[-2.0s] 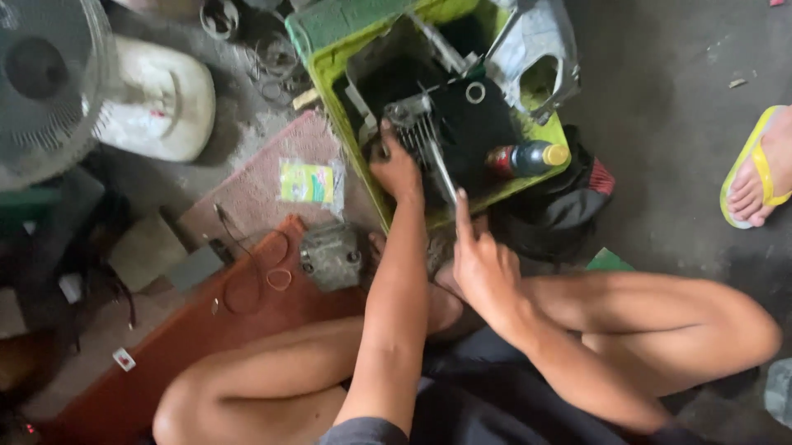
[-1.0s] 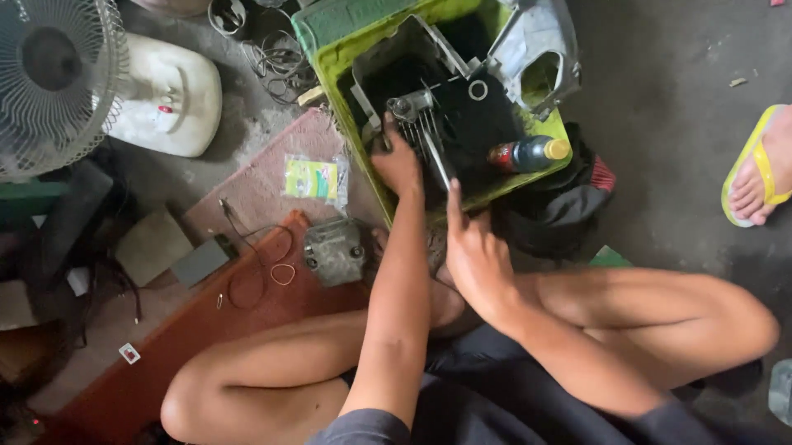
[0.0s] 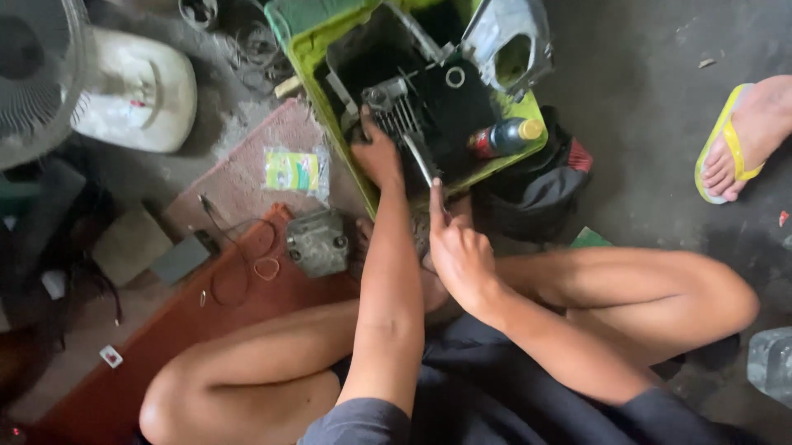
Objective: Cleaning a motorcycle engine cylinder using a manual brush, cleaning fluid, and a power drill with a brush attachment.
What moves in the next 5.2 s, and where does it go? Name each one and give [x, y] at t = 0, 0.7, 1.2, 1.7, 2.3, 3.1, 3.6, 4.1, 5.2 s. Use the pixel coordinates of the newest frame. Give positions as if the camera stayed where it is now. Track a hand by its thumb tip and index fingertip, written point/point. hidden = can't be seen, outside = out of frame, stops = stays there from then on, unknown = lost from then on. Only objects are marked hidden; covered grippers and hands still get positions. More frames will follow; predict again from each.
finned metal engine cylinder: [390, 110] [387, 113] [390, 110] [389, 104] [384, 112] [383, 105] [391, 92] [404, 84] [394, 96]
scrub brush with red handle: [429, 178] [416, 120] [419, 104] [418, 103] [397, 84] [424, 127] [420, 108] [451, 125] [428, 162]
left hand: [366, 113]/[368, 130] [369, 115]/[374, 130] [373, 109]/[373, 131] [372, 109]/[374, 127] [368, 108]/[390, 138] [366, 109]/[368, 120] [378, 96]/[392, 116] [404, 77]/[401, 103] [371, 113]/[380, 120]
right hand: [443, 229]/[439, 186] [427, 174]/[424, 125] [428, 154]/[427, 108] [424, 154]/[427, 106] [409, 142]/[407, 89] [431, 160]/[424, 122] [429, 151]/[423, 115] [455, 162]/[453, 132] [440, 207]/[436, 163]

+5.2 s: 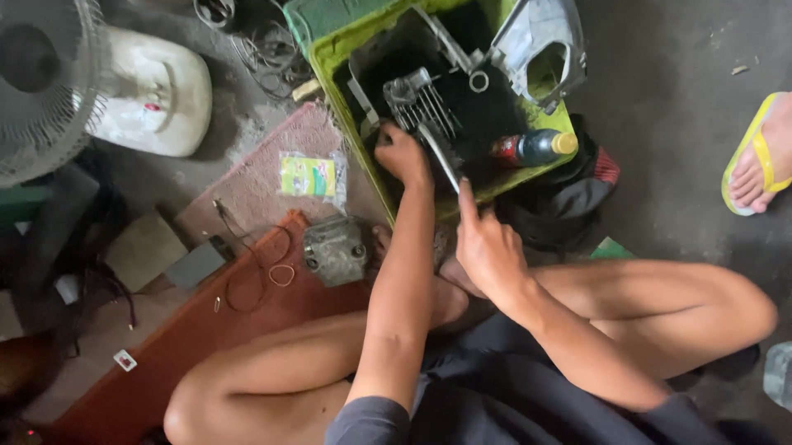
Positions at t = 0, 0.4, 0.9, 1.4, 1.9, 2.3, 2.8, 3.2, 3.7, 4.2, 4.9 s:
finned metal engine cylinder: [416, 108] [416, 106] [418, 93] [414, 105] [424, 101] [407, 97] [423, 113] [419, 104] [422, 118] [429, 129] [429, 123]
scrub brush with red handle: [453, 180] [440, 162] [482, 157] [490, 140] [487, 144] [468, 152] [504, 151] [489, 182] [453, 168] [443, 118] [442, 127]
left hand: [392, 125]/[400, 130] [384, 124]/[392, 131] [381, 74]/[390, 95] [388, 64]/[379, 106] [399, 87]/[374, 124] [378, 85]/[385, 102] [377, 103]/[403, 105] [372, 99]/[395, 91] [388, 80]/[403, 88] [401, 88]/[423, 98] [388, 91]/[413, 96]
right hand: [465, 226]/[462, 181] [454, 209]/[449, 164] [487, 196]/[486, 161] [495, 175]/[498, 146] [496, 183]/[499, 155] [477, 188]/[478, 160] [513, 193]/[511, 168] [504, 222]/[505, 190] [470, 217]/[465, 189] [465, 168]/[460, 133] [463, 183]/[455, 143]

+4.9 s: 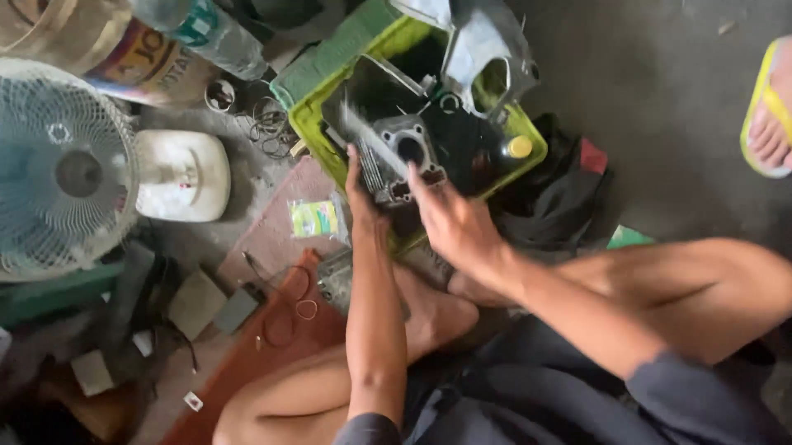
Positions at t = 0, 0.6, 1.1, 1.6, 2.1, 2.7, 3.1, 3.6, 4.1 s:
finned metal engine cylinder: [396, 161] [391, 180] [374, 182] [372, 191] [371, 179] [392, 168] [394, 171] [394, 176] [383, 192]
scrub brush with red handle: [398, 164] [413, 121] [403, 164] [442, 143] [452, 173] [453, 184] stops
dark bottle with yellow cap: [500, 156] [500, 156] [500, 156] [500, 156] [500, 156] [509, 152] [524, 144] [447, 161] [442, 187]
left hand: [349, 144]/[380, 141] [344, 155]/[382, 149] [318, 170]/[349, 151] [318, 177]/[351, 158] [328, 174]/[356, 153] [333, 169]/[363, 145] [337, 167]/[367, 148] [362, 174]/[381, 163] [367, 192]/[371, 174]
right hand: [423, 209]/[404, 178] [423, 153]/[411, 127] [430, 198]/[417, 184] [452, 168]/[443, 153] [475, 203]/[473, 187] [505, 179]/[513, 138] [503, 154]/[523, 116] [457, 195]/[441, 140] [462, 220]/[437, 152]

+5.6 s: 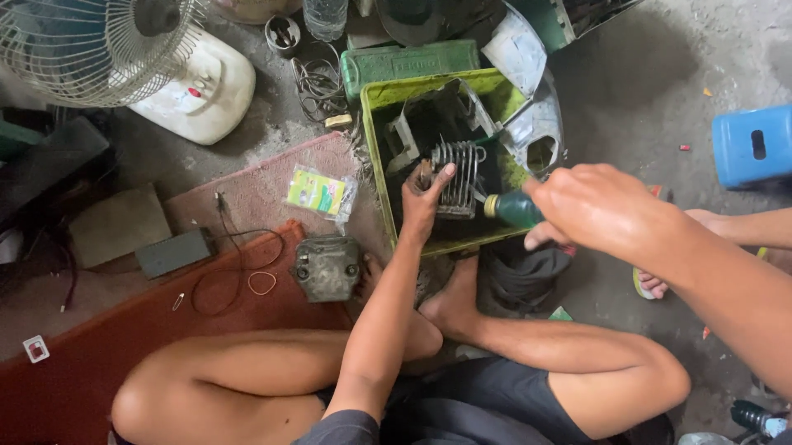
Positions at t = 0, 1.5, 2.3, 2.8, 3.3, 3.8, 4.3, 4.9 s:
dark bottle with yellow cap: [530, 210] [510, 227] [524, 229] [504, 238] [529, 231] [510, 225] [506, 216] [501, 207]
left hand: [449, 170]/[429, 159] [419, 157]/[430, 174] [411, 159]/[432, 172] [408, 163]/[427, 169] [403, 164]/[425, 169] [416, 162]/[427, 169] [438, 156]/[431, 156] [422, 171]/[430, 163]
right hand: [532, 242]/[552, 202] [513, 261]/[517, 212] [527, 261]/[528, 213] [504, 273]/[502, 215] [524, 265]/[532, 215] [508, 260]/[511, 208] [506, 246]/[515, 196] [503, 238]/[509, 185]

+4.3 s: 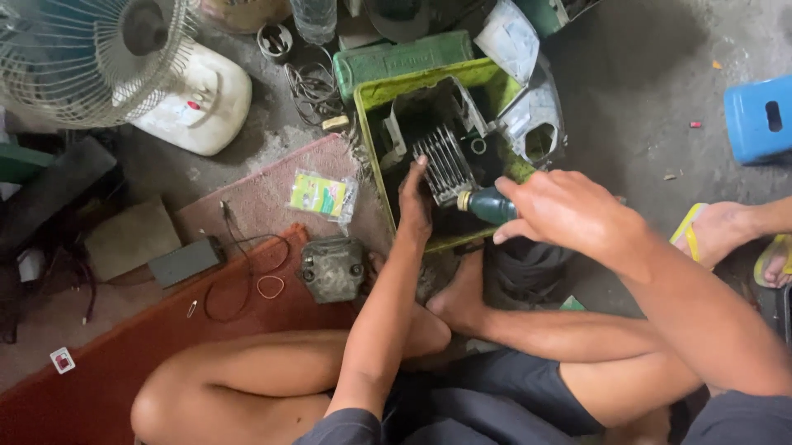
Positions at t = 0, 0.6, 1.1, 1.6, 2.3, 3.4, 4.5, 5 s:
finned metal engine cylinder: [443, 166] [457, 157] [448, 153] [451, 157] [449, 160] [434, 161] [447, 164] [456, 165]
dark bottle with yellow cap: [501, 206] [498, 197] [513, 199] [514, 213] [501, 217] [548, 215] [498, 213] [493, 209]
left hand: [431, 150]/[426, 150] [419, 165]/[428, 157] [394, 160]/[426, 164] [408, 156]/[425, 182] [413, 163]/[430, 160] [396, 170]/[419, 162] [414, 164]/[427, 157] [423, 165]/[440, 163]
right hand: [503, 236]/[510, 185] [502, 228]/[505, 174] [512, 234]/[521, 180] [508, 242]/[513, 199] [494, 247]/[495, 201] [541, 242]/[545, 202] [491, 245]/[489, 197] [484, 237]/[485, 192]

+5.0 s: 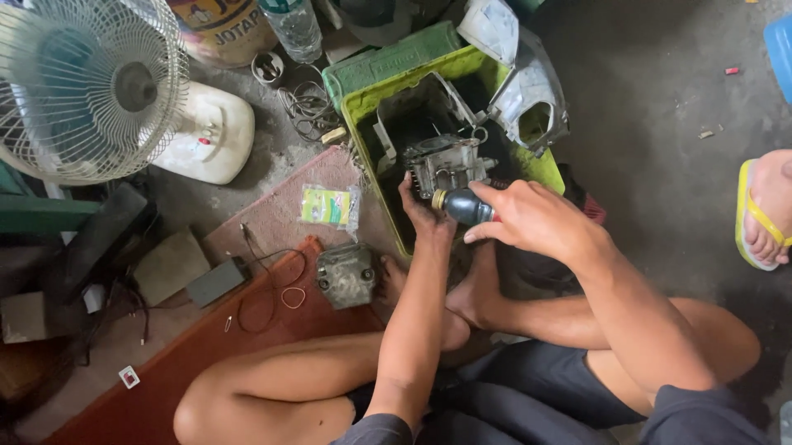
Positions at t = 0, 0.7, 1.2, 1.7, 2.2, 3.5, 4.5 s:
finned metal engine cylinder: [445, 166] [435, 170] [435, 172] [436, 171] [434, 173] [444, 159] [437, 187]
scrub brush with red handle: [500, 180] [500, 180] [500, 180] [500, 180] [500, 180] [500, 180] [481, 179]
dark bottle with yellow cap: [478, 208] [600, 181] [610, 169] stops
left hand: [412, 171]/[430, 165] [399, 167]/[416, 165] [400, 168]/[415, 166] [400, 174]/[421, 166] [419, 174]/[448, 163] [457, 191]/[425, 177] [434, 174]/[417, 180]
right hand: [469, 238]/[470, 191] [575, 184]/[616, 152] [587, 165]/[641, 158] [480, 177]/[472, 177] [482, 169]/[477, 189] [447, 162]/[466, 174] [490, 196]/[489, 164]

